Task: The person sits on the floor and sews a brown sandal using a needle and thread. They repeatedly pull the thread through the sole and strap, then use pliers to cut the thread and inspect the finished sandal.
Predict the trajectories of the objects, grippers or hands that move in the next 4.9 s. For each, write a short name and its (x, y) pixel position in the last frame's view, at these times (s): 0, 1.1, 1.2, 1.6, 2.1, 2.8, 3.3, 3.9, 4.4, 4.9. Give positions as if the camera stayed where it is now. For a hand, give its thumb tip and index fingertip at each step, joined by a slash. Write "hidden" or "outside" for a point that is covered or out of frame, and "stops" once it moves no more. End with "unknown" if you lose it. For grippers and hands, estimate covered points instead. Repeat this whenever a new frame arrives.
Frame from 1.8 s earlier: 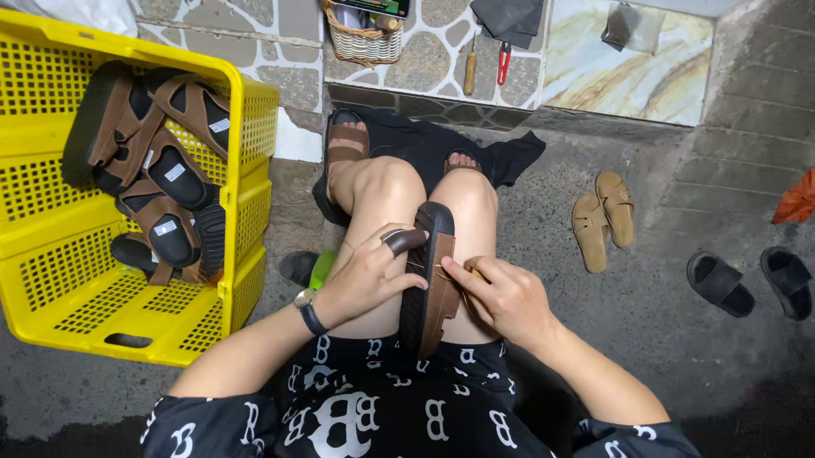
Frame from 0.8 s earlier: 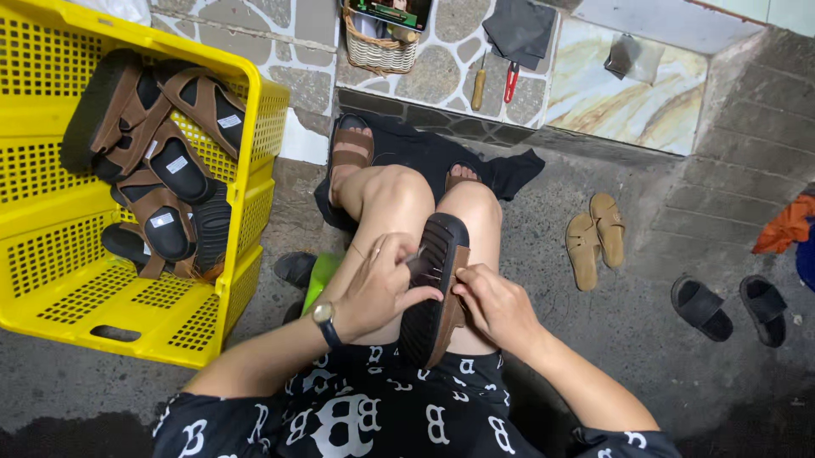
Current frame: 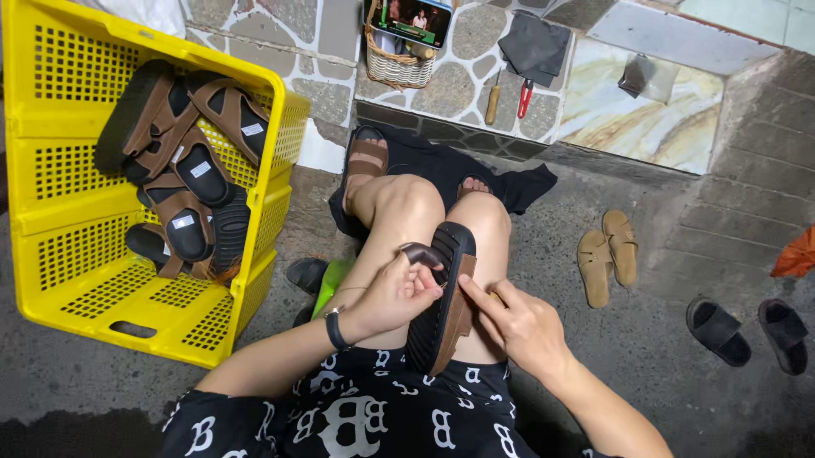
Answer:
wooden-handled sewing awl: (493, 295) (493, 315) (494, 314) (495, 310) (507, 318) (494, 313) (483, 309) (491, 311) (476, 299) (483, 289)
thin brown thread: (433, 282) (468, 299) (468, 299) (467, 296) (472, 311) (491, 289) (450, 296) (447, 291) (424, 276) (446, 278)
left hand: (439, 290)/(441, 262) (463, 296)/(464, 294) (466, 301)/(462, 296) (463, 313)/(463, 309) (457, 323)/(452, 318) (471, 329)/(465, 272) (432, 305)/(403, 292) (430, 279)/(414, 287) (402, 272)/(394, 257) (437, 296)/(441, 253)
right hand: (483, 305)/(465, 284) (475, 307)/(472, 297) (477, 304)/(474, 302) (469, 305)/(472, 297) (478, 320)/(479, 312) (562, 289)/(573, 288) (465, 311)/(467, 283) (465, 306)/(459, 300) (460, 305)/(462, 275) (479, 301)/(464, 284)

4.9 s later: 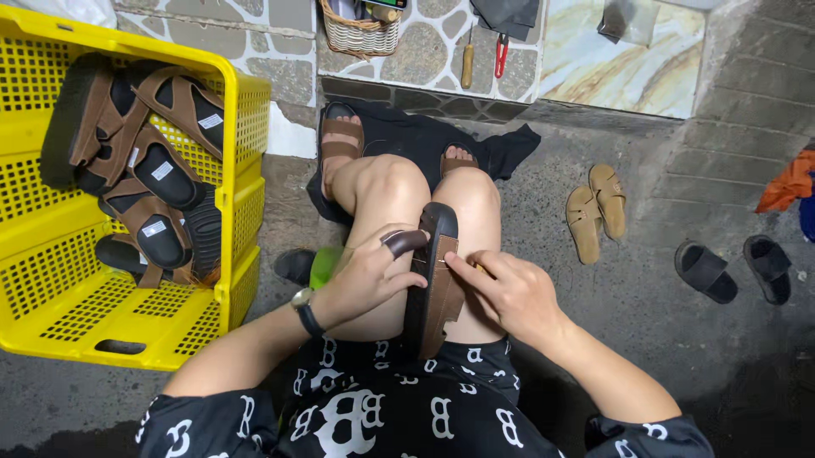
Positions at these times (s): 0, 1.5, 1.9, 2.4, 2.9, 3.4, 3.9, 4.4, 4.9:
brown sandal with black sole: (434, 281) (435, 283) (441, 284) (445, 283) (450, 279) (453, 283) (446, 283) (441, 284) (437, 282)
wooden-handled sewing awl: (476, 267) (486, 269) (532, 268) (528, 275) (524, 283) (520, 291) (504, 294) (655, 295) (485, 288)
thin brown thread: (437, 261) (432, 269) (472, 258) (462, 274) (465, 276) (478, 280) (469, 285) (496, 271) (453, 274)
left hand: (430, 281)/(429, 236) (433, 277)/(428, 239) (456, 275)/(448, 246) (453, 284)/(435, 291) (455, 280)/(455, 258) (460, 278)/(460, 269) (460, 296)/(457, 294) (448, 285)/(429, 234) (437, 262)/(411, 290)
right hand: (473, 280)/(456, 264) (475, 279)/(459, 263) (521, 279)/(497, 253) (480, 288)/(468, 277) (482, 282)/(472, 277) (484, 291)/(502, 257) (477, 288)/(474, 282) (664, 273)/(680, 248) (468, 280)/(456, 274)

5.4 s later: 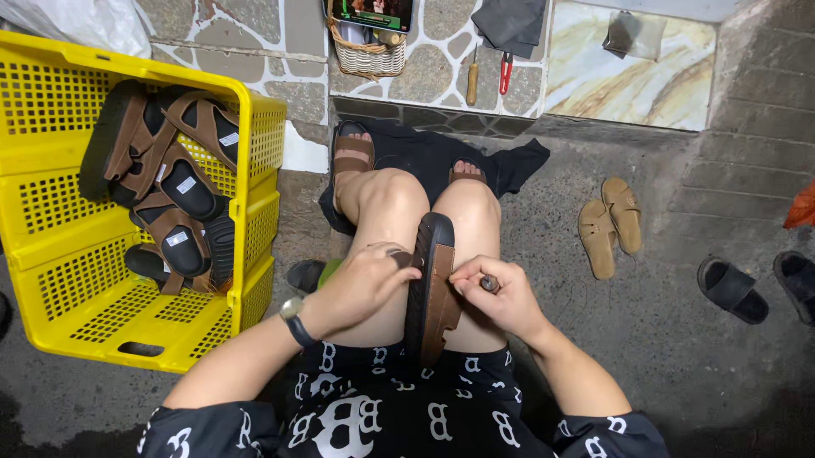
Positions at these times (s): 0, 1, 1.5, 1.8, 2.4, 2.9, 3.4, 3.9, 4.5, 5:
wooden-handled sewing awl: (488, 282) (484, 269) (483, 267) (484, 266) hidden hidden (495, 276) (495, 281) stops
thin brown thread: (441, 276) (402, 254) (435, 260) (435, 260) (426, 257) (423, 268) (432, 266) (461, 285) (465, 278) (454, 275)
left hand: (419, 265)/(403, 280) (398, 260)/(397, 214) (439, 289)/(431, 234) (438, 288)/(431, 236) (443, 278)/(434, 242) (425, 275)/(436, 260) (440, 269)/(438, 260) (451, 283)/(439, 287) (451, 286)/(434, 271) (387, 210)/(425, 231)
right hand: (458, 283)/(453, 280) (469, 284)/(453, 260) (474, 279)/(452, 262) (476, 277)/(453, 260) (457, 273)/(451, 261) (458, 276)/(459, 263) (481, 286)/(458, 265) (479, 297)/(463, 287) (467, 301)/(483, 243) (470, 285)/(463, 282)

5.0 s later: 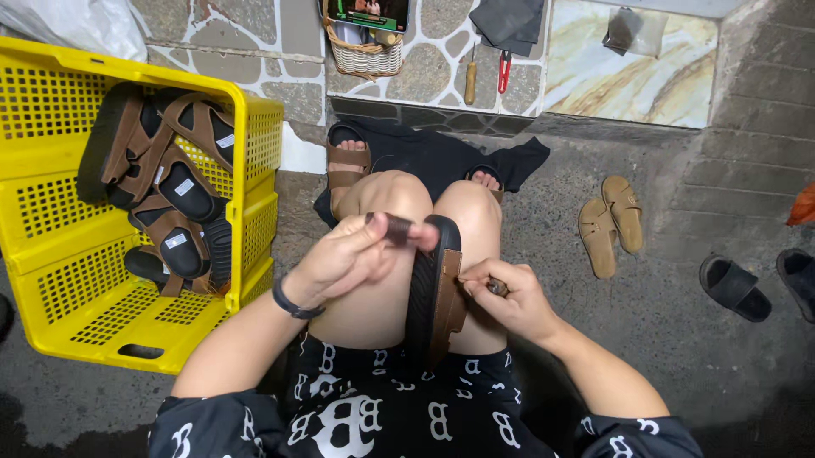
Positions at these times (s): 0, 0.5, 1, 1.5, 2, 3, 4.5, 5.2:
wooden-handled sewing awl: (494, 286) (479, 277) (485, 263) (486, 263) hidden hidden (509, 257) (490, 283)
thin brown thread: (452, 276) (440, 268) (395, 238) (433, 256) (428, 256) (418, 257) (457, 254) (459, 273)
left hand: (383, 212)/(422, 232) (430, 277)/(396, 257) (329, 190)/(325, 191) (433, 273)/(433, 232) (435, 267)/(428, 244) (436, 276)/(435, 240) (451, 262)/(444, 249) (458, 280)/(454, 269)
right hand: (468, 285)/(462, 283) (456, 275)/(450, 276) (480, 277)/(461, 259) (476, 272)/(457, 256) (455, 268)/(454, 259) (473, 269)/(452, 255) (504, 275)/(481, 256) (466, 275)/(464, 267)

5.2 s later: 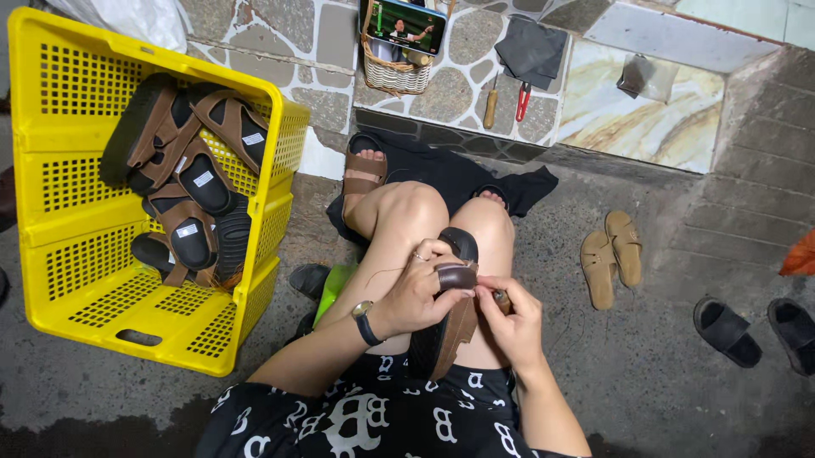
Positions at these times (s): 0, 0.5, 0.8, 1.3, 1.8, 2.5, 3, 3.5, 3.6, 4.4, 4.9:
wooden-handled sewing awl: (502, 299) (505, 296) (505, 297) (528, 287) (504, 319) (669, 323) (502, 300) (493, 282) (500, 284) (506, 292) (492, 282)
thin brown thread: (474, 286) (475, 293) (475, 299) (488, 285) (473, 300) (499, 286) (467, 284) (424, 250) (431, 257) (466, 279) (455, 268)
left hand: (475, 291)/(472, 280) (471, 294)/(468, 283) (476, 300)/(473, 293) (475, 303)/(472, 303) (486, 347)/(483, 333) (460, 299)/(446, 255) (458, 295)/(423, 280) (393, 217)/(415, 253) (392, 222)/(420, 246) (453, 287)/(428, 274) (441, 285)/(415, 255)
right hand: (479, 290)/(478, 281) (484, 296)/(484, 295) (483, 298)/(483, 296) (509, 277)/(505, 269) (481, 314)/(473, 311) (653, 294)/(675, 290) (479, 284)/(472, 274) (473, 267)/(464, 256) (477, 270)/(470, 266) (482, 285)/(477, 286) (466, 274)/(462, 276)

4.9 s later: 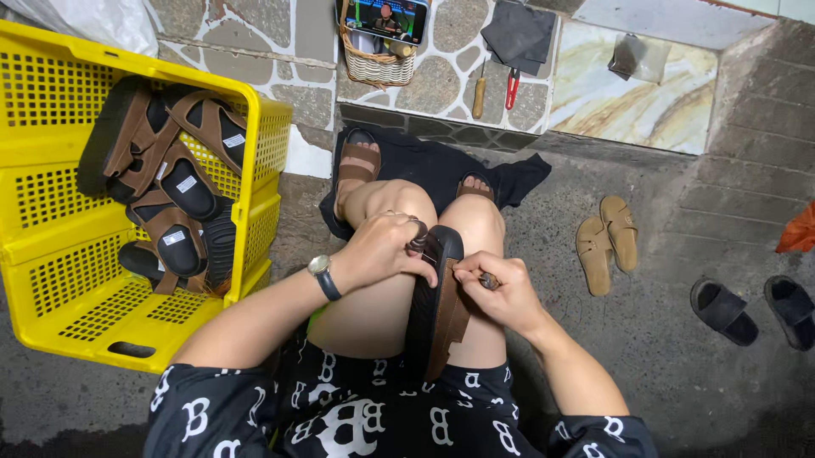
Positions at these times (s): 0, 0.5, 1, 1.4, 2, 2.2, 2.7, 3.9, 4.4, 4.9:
wooden-handled sewing awl: (486, 280) (568, 278) (614, 283) (502, 271) (492, 263) (484, 259) hidden (555, 261) (499, 292) (496, 298)
thin brown thread: (448, 267) (485, 267) (481, 269) (379, 246) (432, 266) (430, 267) (436, 268) (485, 262) (472, 273) (468, 282)
left hand: (434, 285)/(406, 255) (310, 194)/(334, 199) (288, 208)/(272, 184) (458, 296)/(448, 239) (450, 291)/(448, 250) (449, 289)/(446, 250) (452, 292)/(429, 259) (467, 272)/(461, 255) (467, 274)/(461, 267) (469, 281)/(467, 272)
right hand: (460, 272)/(455, 275) (536, 268)/(534, 266) (600, 274)/(612, 264) (485, 284)/(469, 265) (491, 278)/(471, 266) (483, 275)/(469, 264) (475, 275)/(483, 272) (550, 275)/(518, 252) (480, 305)/(475, 276) (472, 291)/(470, 283)

